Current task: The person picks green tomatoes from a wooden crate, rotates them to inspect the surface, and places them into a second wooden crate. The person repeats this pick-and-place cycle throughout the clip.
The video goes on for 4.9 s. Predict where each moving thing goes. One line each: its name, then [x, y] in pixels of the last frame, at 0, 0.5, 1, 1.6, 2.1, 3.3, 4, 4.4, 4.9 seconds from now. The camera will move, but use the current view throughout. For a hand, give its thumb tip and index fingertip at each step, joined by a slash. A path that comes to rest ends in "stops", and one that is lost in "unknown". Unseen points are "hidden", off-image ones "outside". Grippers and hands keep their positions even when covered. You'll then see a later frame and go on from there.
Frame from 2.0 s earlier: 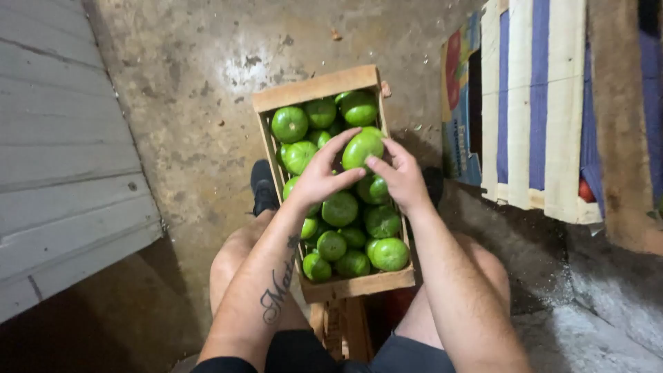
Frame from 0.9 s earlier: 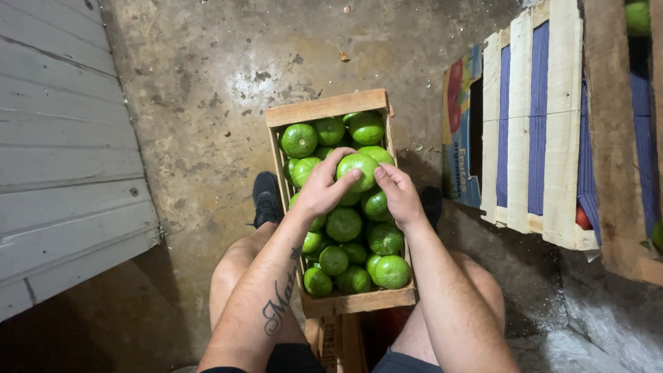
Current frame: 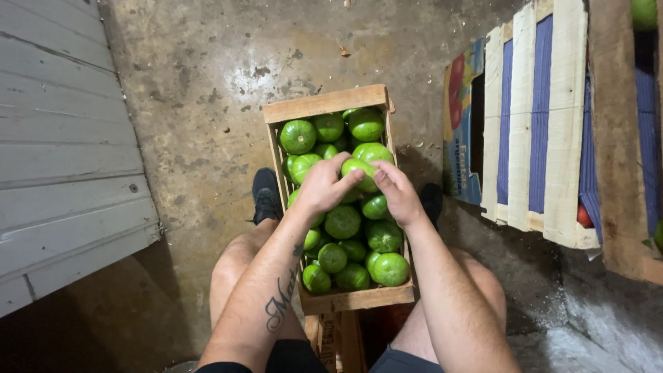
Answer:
light green tomato: [358, 174] [366, 160] [363, 162] [363, 162] [339, 173] [603, 123] hidden hidden hidden
dark green tomato: [376, 205] [376, 201] [379, 202] [380, 202] [396, 178] outside hidden hidden hidden
left hand: [362, 172]/[353, 166] [372, 186]/[360, 133] [375, 188]/[363, 136] [374, 187]/[363, 135] [339, 150]/[347, 150] [362, 168]/[360, 134] [372, 165]/[369, 134] [350, 149]/[345, 124] [337, 133]/[336, 120]
right hand: [375, 169]/[369, 162] [390, 160]/[380, 156] [378, 168]/[373, 158] [380, 176]/[373, 155] [419, 145]/[392, 150] outside outside outside [458, 197]/[453, 182]

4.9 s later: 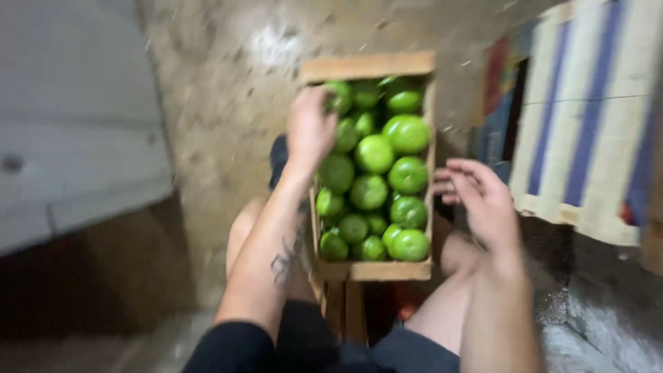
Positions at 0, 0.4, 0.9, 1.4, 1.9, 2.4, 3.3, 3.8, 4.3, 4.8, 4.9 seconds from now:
green tomato: [343, 136] [333, 124] [406, 138] [428, 164] [411, 184] [413, 185] [415, 185] [416, 184] [427, 138] [374, 183] [369, 180]
large light green tomato: [374, 153] [374, 153] [374, 153] [368, 154] [405, 137] [406, 142] [407, 142] [407, 141] [379, 156] [406, 134] [409, 141]
left hand: [334, 112]/[334, 98] [348, 142]/[328, 116] [386, 138]/[388, 107] [372, 171]/[364, 138] [371, 114]/[379, 136] [388, 153]/[385, 129] [396, 152]/[392, 121] [396, 150]/[392, 119] [371, 127]/[381, 135] [386, 151]/[384, 113] [391, 166]/[391, 120]
right hand: [457, 174]/[451, 161] [414, 143]/[415, 133] [422, 135]/[413, 111] [439, 129]/[425, 130] [391, 163]/[407, 112] [412, 145]/[408, 126] [418, 145]/[410, 126] [415, 147]/[412, 123] [446, 128]/[436, 114] [433, 142]/[390, 129] [431, 141]/[383, 134]

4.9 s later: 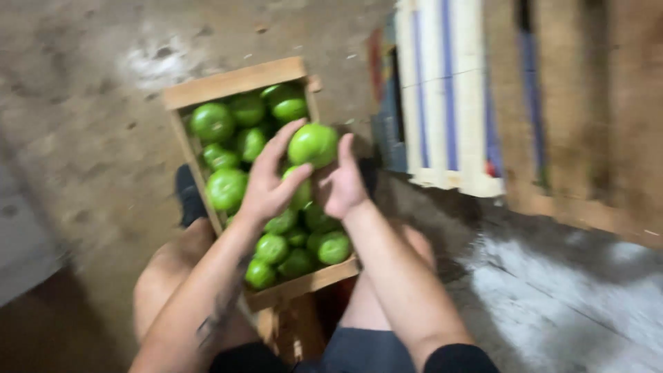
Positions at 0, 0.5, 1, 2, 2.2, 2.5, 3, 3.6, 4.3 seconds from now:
green tomato: [298, 186] [290, 229] outside hidden hidden hidden hidden hidden hidden
large light green tomato: [313, 146] [299, 189] outside hidden hidden hidden hidden hidden hidden
round green tomato: [312, 169] [312, 169] [312, 169] [312, 169] [312, 169] [303, 162] [281, 162] [312, 158] [311, 193]
light green tomato: hidden hidden [274, 166] [274, 166] [274, 166] [274, 166] [276, 170] [297, 131] [321, 145]
left hand: [309, 172]/[301, 125] [299, 211]/[301, 164] [297, 188]/[286, 176] [309, 192]/[293, 178] [325, 182]/[303, 170] [329, 180]/[311, 150] [282, 143]/[277, 141] [303, 135]/[292, 117] [311, 135]/[311, 133]
right hand: [353, 141]/[308, 138] [322, 185]/[280, 188] outside outside outside [368, 150]/[364, 130] [315, 175]/[314, 126] [356, 142]/[346, 116] [322, 161]/[322, 123]

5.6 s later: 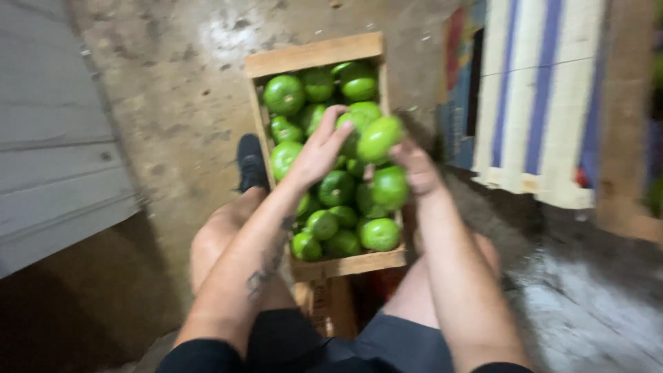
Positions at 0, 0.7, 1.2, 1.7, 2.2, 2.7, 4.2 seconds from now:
round green tomato: [390, 188] [539, 98] hidden hidden hidden hidden hidden
light green tomato: [380, 139] [593, 12] outside hidden hidden hidden hidden
round green tomato: [353, 128] outside hidden hidden hidden hidden hidden
pale green tomato: [287, 161] [287, 161] [287, 161] [289, 152] [299, 145] [313, 136] [364, 161]
green tomato with stem scar: [284, 94] [284, 94] [284, 94] [284, 94] [284, 94] hidden [318, 160]
left hand: [350, 123]/[351, 111] [309, 135]/[305, 120] [331, 158]/[323, 136] [324, 154]/[301, 142] [322, 122]/[298, 93] [327, 152]/[313, 120] [318, 133]/[325, 126]
right hand: [397, 146]/[382, 130] [550, 85]/outside outside outside [638, 68]/[654, 17] [374, 157]/[372, 138] [389, 138]/[376, 134]

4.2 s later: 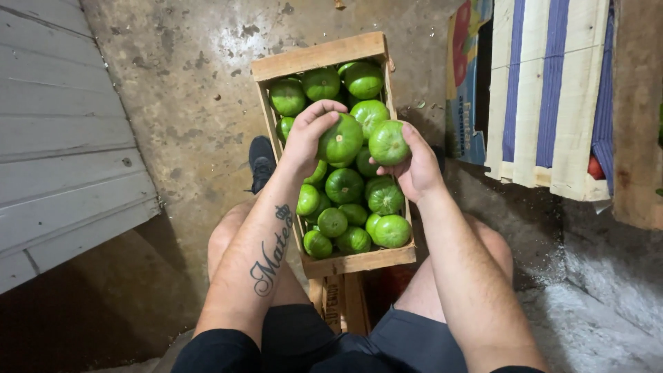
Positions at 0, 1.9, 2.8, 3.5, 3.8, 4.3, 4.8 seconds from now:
pale green tomato: [390, 143] outside hidden hidden hidden hidden hidden
green tomato with stem scar: [340, 139] [381, 105] [386, 123] [443, 138] [459, 132] [468, 115] [448, 111]
small green tomato: [306, 199] [306, 199] [306, 199] [306, 199] [333, 200] [353, 177] [390, 136]
left hand: [336, 116]/[343, 109] [332, 123]/[324, 105] [347, 132]/[338, 120] [318, 162]/[305, 150] [334, 191]/[316, 177] [329, 185]/[331, 171] [352, 128]/[373, 127]
right hand: [408, 127]/[394, 122] outside [466, 104]/[483, 56] [411, 135]/[411, 113] [421, 118]/[407, 119] [424, 120]/[415, 106] [420, 127]/[418, 99]

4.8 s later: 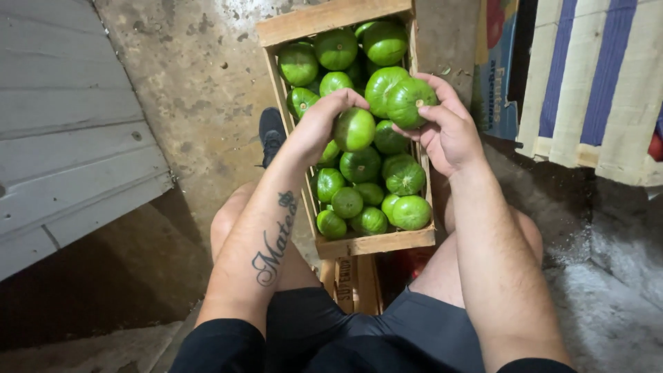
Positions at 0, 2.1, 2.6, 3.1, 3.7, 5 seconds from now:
dark green tomato: [359, 164] [359, 164] [354, 173] [348, 182] [382, 177] [414, 155]
green tomato: [327, 151] [327, 151] [327, 151] [327, 151] hidden [345, 192]
left hand: [348, 110]/[371, 108] [359, 191]/[347, 169] [337, 195]/[328, 170] [353, 187]/[339, 154] [351, 120]/[358, 140] [356, 131]/[360, 123]

